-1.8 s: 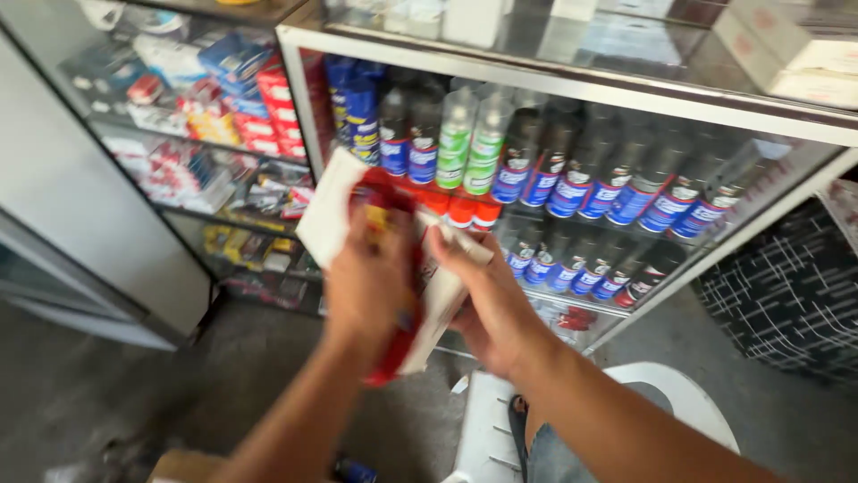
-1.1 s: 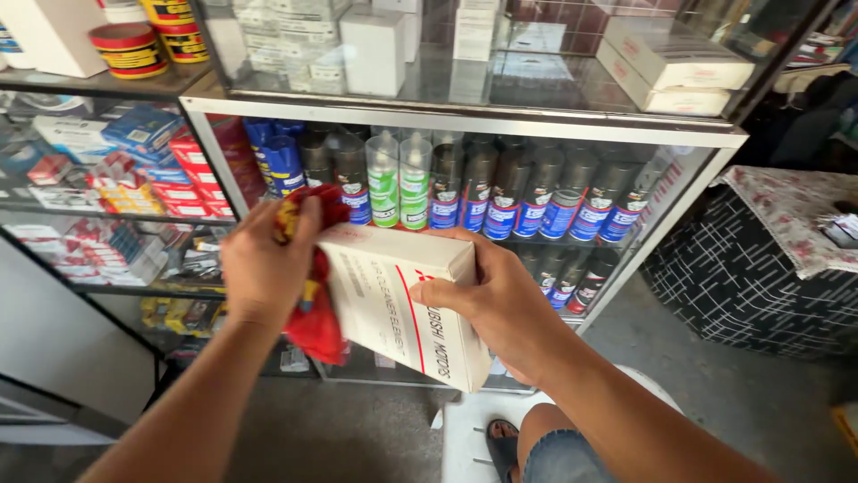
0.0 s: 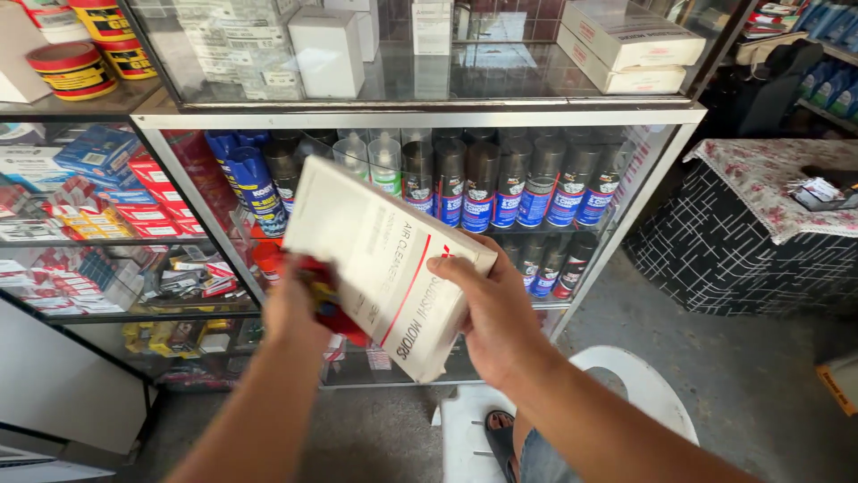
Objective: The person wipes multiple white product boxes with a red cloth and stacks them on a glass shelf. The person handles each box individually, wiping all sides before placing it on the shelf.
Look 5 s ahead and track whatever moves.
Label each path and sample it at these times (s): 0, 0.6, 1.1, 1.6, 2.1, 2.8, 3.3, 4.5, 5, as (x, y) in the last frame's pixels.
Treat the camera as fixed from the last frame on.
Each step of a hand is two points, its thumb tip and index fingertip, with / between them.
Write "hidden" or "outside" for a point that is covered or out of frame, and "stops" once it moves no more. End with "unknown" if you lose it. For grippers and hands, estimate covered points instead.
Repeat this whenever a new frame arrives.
red cloth with yellow print: (328, 302) (406, 349) (386, 333) (367, 317) (391, 330) (345, 257) (352, 303) (314, 345) (569, 169)
white Mitsubishi air cleaner box: (382, 268) (377, 243) (372, 214) (371, 262) (399, 247) (417, 333) (366, 188) (412, 191) (641, 56)
left hand: (296, 250)/(310, 256) (377, 290)/(388, 285) (390, 291)/(371, 286) (367, 227)/(337, 243) (414, 257)/(385, 236) (331, 181)/(318, 196) (309, 234)/(322, 226) (330, 246)/(363, 263) (596, 83)/(588, 98)
right hand: (438, 259)/(443, 237) (437, 243)/(443, 238) (350, 251)/(363, 248) (393, 252)/(359, 262) (440, 231)/(403, 242) (450, 337)/(419, 298) (399, 205)/(367, 190) (474, 226)/(459, 199) (726, 52)/(695, 56)

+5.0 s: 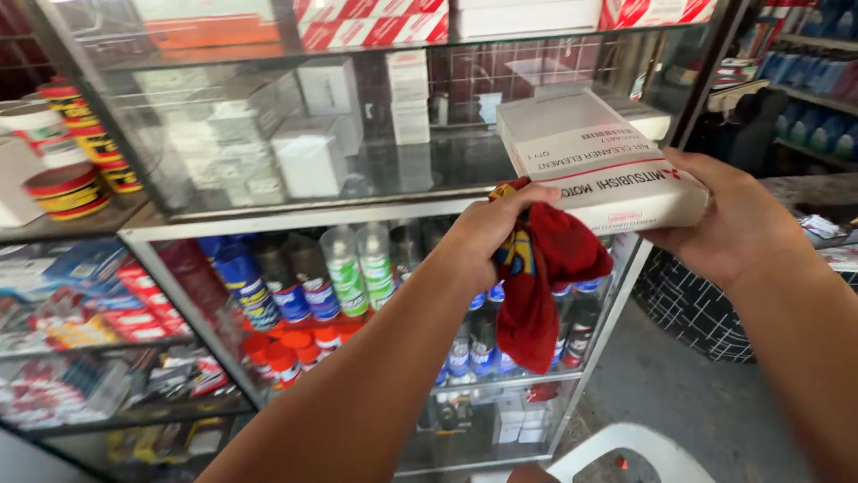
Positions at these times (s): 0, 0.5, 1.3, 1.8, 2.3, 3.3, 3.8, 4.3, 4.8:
red cloth with yellow print: (543, 268) (581, 175) (562, 179) (375, 295) outside outside outside outside outside
white Mitsubishi air cleaner box: (597, 161) (609, 105) (603, 100) hidden hidden hidden hidden hidden hidden
left hand: (556, 192)/(554, 198) (588, 106)/(576, 128) (592, 146)/(553, 134) (344, 189)/(320, 208) outside outside outside outside outside
right hand: (676, 155)/(650, 154) (657, 135)/(690, 118) (611, 150)/(635, 134) (377, 228)/(345, 244) outside outside outside outside outside

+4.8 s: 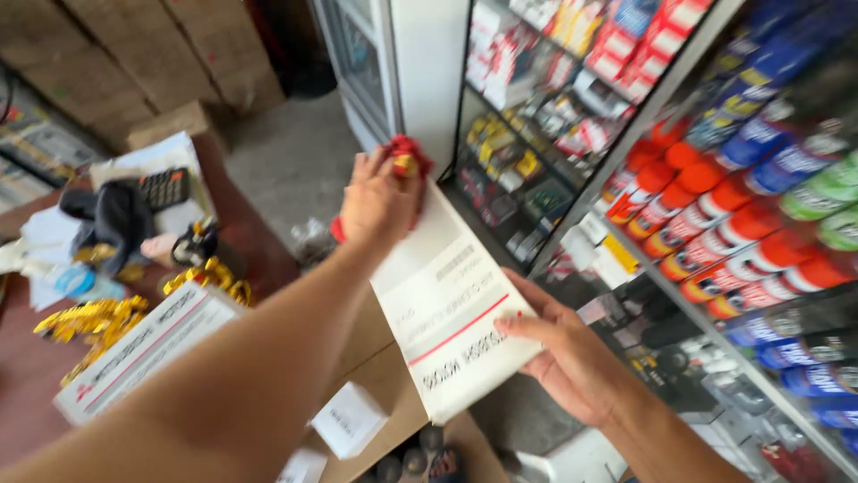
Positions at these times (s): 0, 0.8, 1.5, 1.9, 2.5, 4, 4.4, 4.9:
red cloth with yellow print: (399, 174) (473, 198) (495, 245) (516, 219) (439, 182) (406, 168) (647, 143) (475, 70)
white Mitsubishi air cleaner box: (449, 302) (569, 223) (632, 189) (615, 175) (647, 200) (618, 280) (580, 280) (780, 215)
left hand: (418, 160)/(404, 154) (483, 168)/(459, 161) (512, 189)/(485, 201) (572, 223)/(463, 192) (413, 78)/(425, 98) (418, 39)/(411, 105) (819, 123)/(724, 129) (558, 42)/(534, 31)
right hand: (504, 323)/(485, 278) (592, 230)/(582, 189) (633, 217)/(607, 200) (600, 205)/(539, 195) (629, 228)/(581, 212) (668, 287)/(642, 191) (634, 202)/(640, 175) (816, 180)/(826, 138)

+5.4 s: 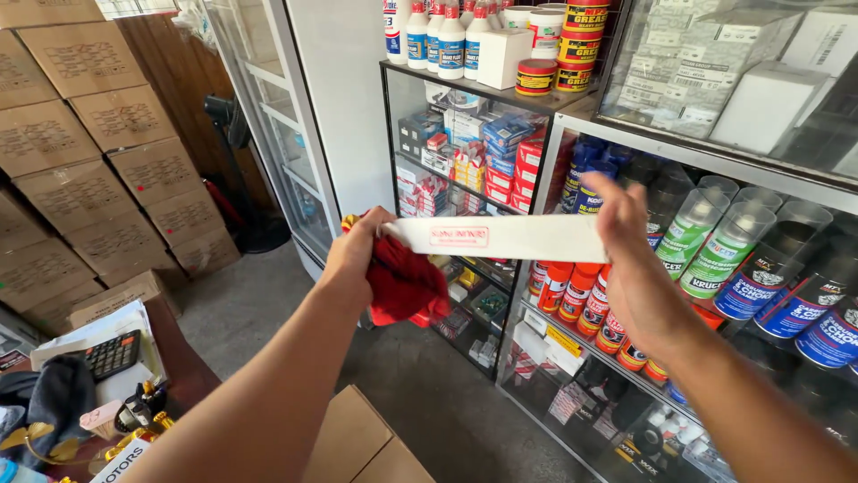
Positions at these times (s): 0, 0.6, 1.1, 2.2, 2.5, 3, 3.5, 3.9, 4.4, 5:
red cloth with yellow print: (402, 279) (521, 241) (541, 198) outside outside outside outside outside outside (547, 341)
white Mitsubishi air cleaner box: (496, 237) (615, 260) (746, 237) outside outside outside outside outside stops
left hand: (390, 213)/(395, 223) (541, 180)/(517, 194) (577, 157)/(550, 181) outside outside outside outside outside outside (571, 308)/(546, 314)
right hand: (583, 221)/(613, 174) (661, 244)/(660, 235) (757, 273)/(755, 234) outside outside outside outside outside outside (558, 332)/(533, 325)

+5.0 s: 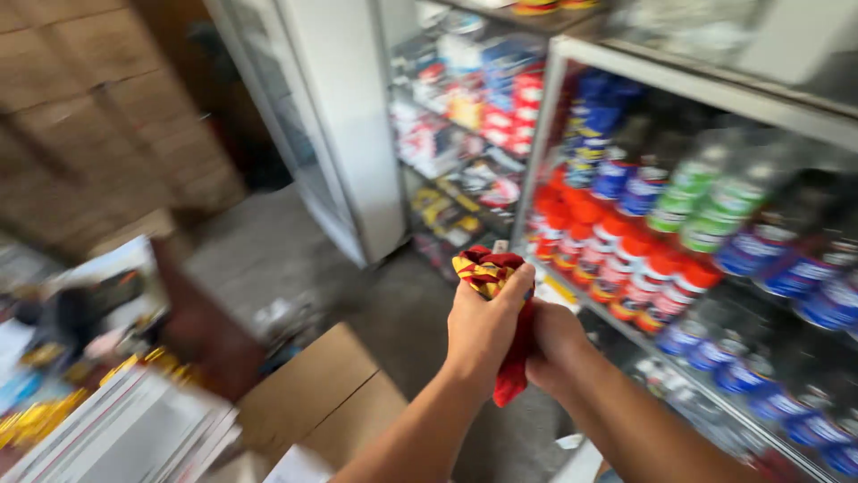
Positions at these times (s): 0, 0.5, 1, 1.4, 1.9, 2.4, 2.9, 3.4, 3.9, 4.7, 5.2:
red cloth with yellow print: (501, 306) (323, 409) outside outside outside (227, 413) (585, 307) outside outside outside outside
stack of Mitsubishi cabin cleaner boxes: (134, 432) (134, 432) (134, 432) (101, 469) (71, 458) (238, 275) (781, 220) outside outside outside outside
left hand: (523, 274)/(502, 278) (295, 337)/(297, 374) outside outside outside (209, 335)/(230, 349) (639, 255)/(590, 205) outside outside outside outside
right hand: (517, 295)/(492, 288) (336, 400)/(326, 394) (229, 395)/(261, 384) (198, 414)/(248, 396) (191, 414)/(210, 406) (339, 286)/(342, 263) (853, 248)/outside unknown

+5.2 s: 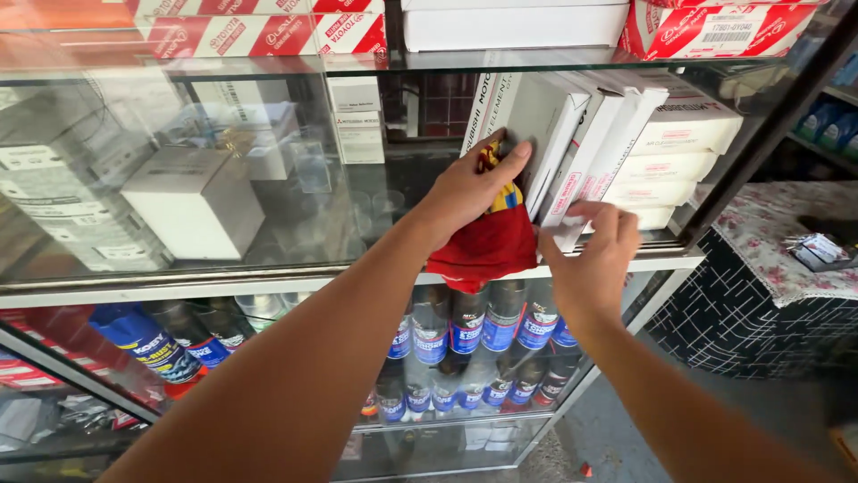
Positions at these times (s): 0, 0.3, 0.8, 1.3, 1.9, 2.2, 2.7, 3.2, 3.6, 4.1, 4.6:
red cloth with yellow print: (489, 239) (491, 235) (505, 279) (497, 254) (501, 245) (500, 248) (180, 453) outside outside outside outside
stack of Mitsubishi cabin cleaner boxes: (570, 141) (562, 138) (553, 144) (546, 139) (538, 127) (537, 128) hidden hidden hidden hidden hidden
left hand: (523, 152)/(498, 140) (531, 160)/(516, 164) (550, 237)/(491, 186) (528, 189)/(487, 147) (527, 187)/(489, 158) (539, 184)/(485, 158) (187, 394)/(166, 358) outside outside outside outside
right hand: (539, 228)/(582, 206) (542, 223)/(567, 207) (562, 222)/(581, 216) (550, 219)/(554, 198) (545, 178)/(555, 163) (539, 177)/(535, 178) (197, 380)/(158, 391) outside outside outside outside

